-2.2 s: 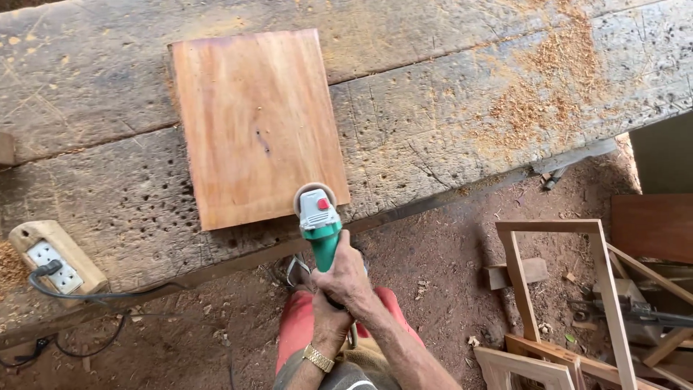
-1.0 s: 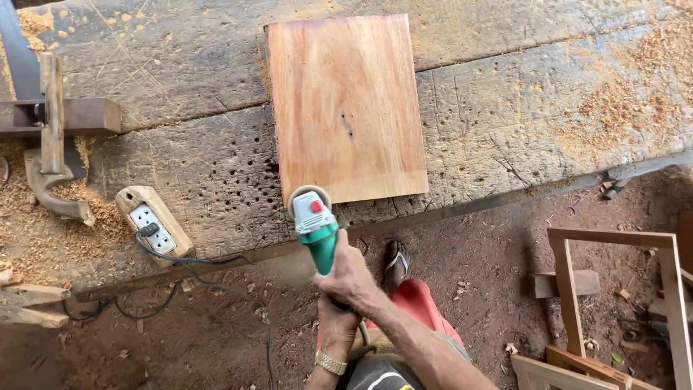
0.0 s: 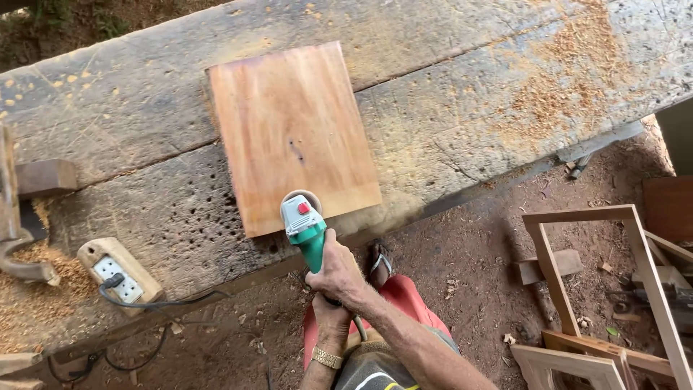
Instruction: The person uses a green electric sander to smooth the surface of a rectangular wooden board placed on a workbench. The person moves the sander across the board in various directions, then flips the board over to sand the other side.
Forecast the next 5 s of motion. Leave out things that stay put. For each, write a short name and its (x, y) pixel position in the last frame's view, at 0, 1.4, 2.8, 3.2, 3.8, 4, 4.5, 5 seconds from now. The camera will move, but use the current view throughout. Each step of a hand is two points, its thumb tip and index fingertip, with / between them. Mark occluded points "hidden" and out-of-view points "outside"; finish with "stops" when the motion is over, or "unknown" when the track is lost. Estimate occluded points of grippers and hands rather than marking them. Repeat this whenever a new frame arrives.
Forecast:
green electric sander: (309, 236) (262, 239) (388, 211) (339, 224) (229, 243) (232, 232) (297, 208) (334, 203)
left hand: (357, 292)/(343, 283) (321, 279)/(304, 271) (419, 271)/(402, 258) (381, 282)/(367, 272) (289, 290)/(279, 283) (289, 282)/(276, 276) (341, 266)/(328, 258) (373, 261)/(358, 254)
right hand: (312, 272)/(327, 245) (271, 270)/(281, 241) (381, 239)/(401, 215) (338, 255)/(356, 231) (237, 275)/(248, 243) (237, 267)/(249, 235) (299, 244)/(314, 219) (337, 235)/(352, 203)

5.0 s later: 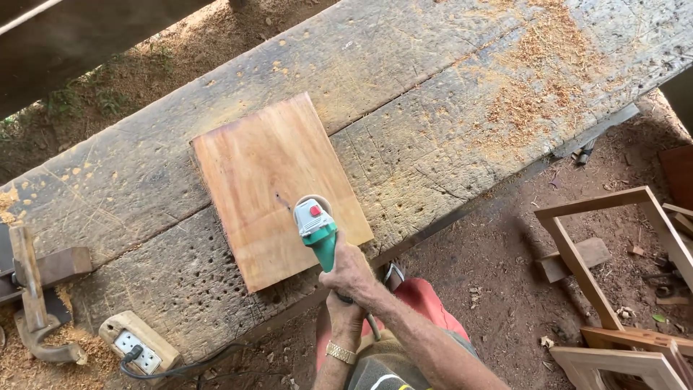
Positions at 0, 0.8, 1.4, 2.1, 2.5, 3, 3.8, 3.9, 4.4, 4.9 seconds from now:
green electric sander: (322, 238) (332, 235) (233, 260) (259, 238) (301, 227) (344, 211) (252, 245) (240, 246) (209, 252) (274, 214)
left hand: (370, 290)/(356, 283) (377, 292)/(361, 282) (291, 311)/(276, 301) (307, 291)/(300, 280) (347, 280)/(338, 272) (382, 268)/(371, 258) (301, 295)/(290, 290) (291, 296)/(280, 289) (262, 298)/(255, 290) (317, 269)/(308, 259)
right hand: (327, 272)/(338, 237) (331, 267)/(348, 238) (236, 294)/(250, 266) (261, 271)/(274, 243) (304, 258)/(318, 232) (338, 242)/(358, 206) (254, 277)/(269, 246) (241, 280)/(256, 249) (214, 287)/(226, 257) (277, 247)/(291, 221)

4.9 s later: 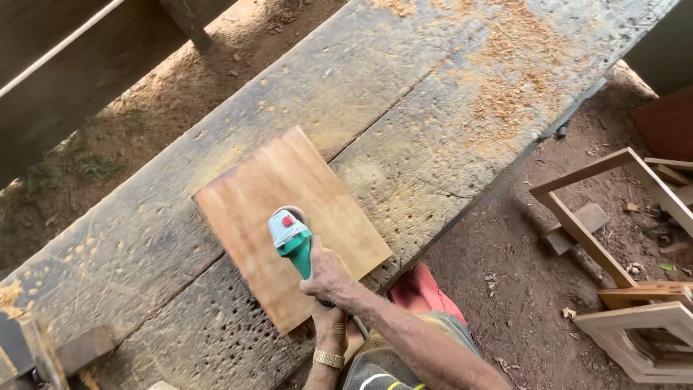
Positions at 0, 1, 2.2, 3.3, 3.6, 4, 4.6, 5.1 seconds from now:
green electric sander: (296, 246) (319, 240) (265, 247) (294, 227) (258, 245) (232, 273) (232, 248) (285, 210)
left hand: (349, 292)/(337, 283) (371, 290)/(358, 283) (322, 289)/(311, 281) (346, 276)/(331, 269) (314, 289)/(302, 282) (292, 311)/(281, 304) (291, 281)/(273, 274) (334, 258)/(324, 256)
right hand: (307, 279)/(315, 250) (323, 274)/(336, 241) (275, 280)/(283, 250) (299, 259)/(311, 227) (265, 276)/(275, 245) (241, 304)/(247, 271) (242, 281)/(251, 250) (289, 239)/(299, 212)

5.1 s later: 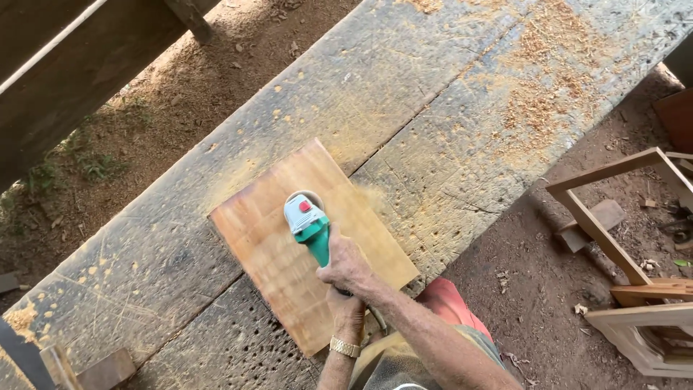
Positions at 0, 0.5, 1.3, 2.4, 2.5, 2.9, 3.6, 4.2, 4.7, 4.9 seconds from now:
green electric sander: (313, 232) (354, 207) (277, 264) (271, 239) (280, 232) (327, 207) (281, 233) (226, 280) (252, 233) (272, 216)
left hand: (366, 281)/(354, 276) (401, 260)/(386, 250) (339, 307)/(322, 296) (330, 281)/(317, 273) (339, 275)/(327, 269) (378, 254)/(362, 249) (341, 279)/(327, 273) (294, 305)/(278, 298) (311, 272)/(302, 267) (329, 260)/(318, 255)
right hand: (322, 267)/(330, 237) (356, 242)/(370, 210) (287, 297)/(294, 266) (282, 274)/(288, 243) (290, 266)/(298, 235) (331, 238)/(342, 206) (289, 265)/(298, 232) (241, 311)/(245, 278) (263, 267)/(271, 234) (283, 251)/(292, 220)

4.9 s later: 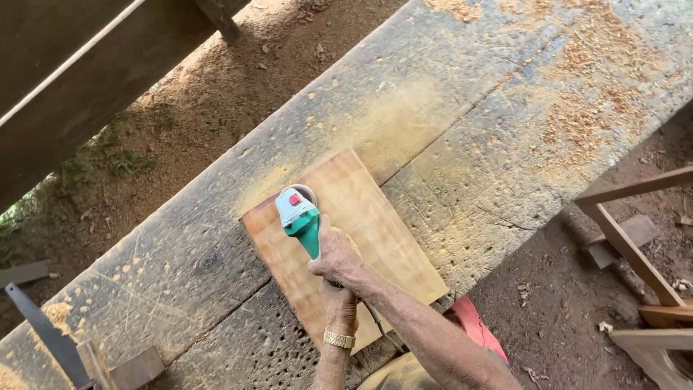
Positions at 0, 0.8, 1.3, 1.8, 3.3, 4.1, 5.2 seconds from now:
green electric sander: (303, 224) (376, 204) (309, 230) (264, 225) (325, 206) (260, 232) (483, 212)
left hand: (358, 271)/(346, 265) (425, 256)/(404, 245) (364, 278)/(348, 269) (321, 272)/(291, 257) (373, 258)/(361, 253) (319, 271)/(297, 260) (456, 278)/(426, 235)
right hand: (315, 261)/(324, 230) (373, 237)/(390, 208) (316, 262)/(325, 229) (272, 256)/(283, 230) (327, 238)/(342, 207) (273, 264)/(282, 232) (463, 241)/(484, 221)

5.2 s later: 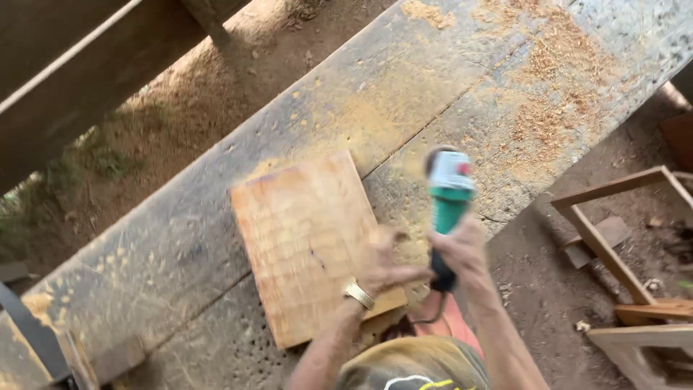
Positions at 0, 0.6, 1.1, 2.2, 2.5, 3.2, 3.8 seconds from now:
green electric sander: (449, 206) (524, 290) (454, 288) outside outside (359, 369) (403, 318)
rectangular wooden board: (315, 248) (296, 267) (295, 317) (280, 303) stops
left hand: (423, 268)/(398, 227) (376, 247)/(358, 193) (392, 317)/(355, 293) outside outside (436, 383)/(406, 377) (476, 342)/(443, 332)
right hand: (430, 232)/(451, 216) (491, 309)/(528, 286) (452, 326)/(454, 274) outside outside outside/(379, 372) (425, 354)/(424, 322)

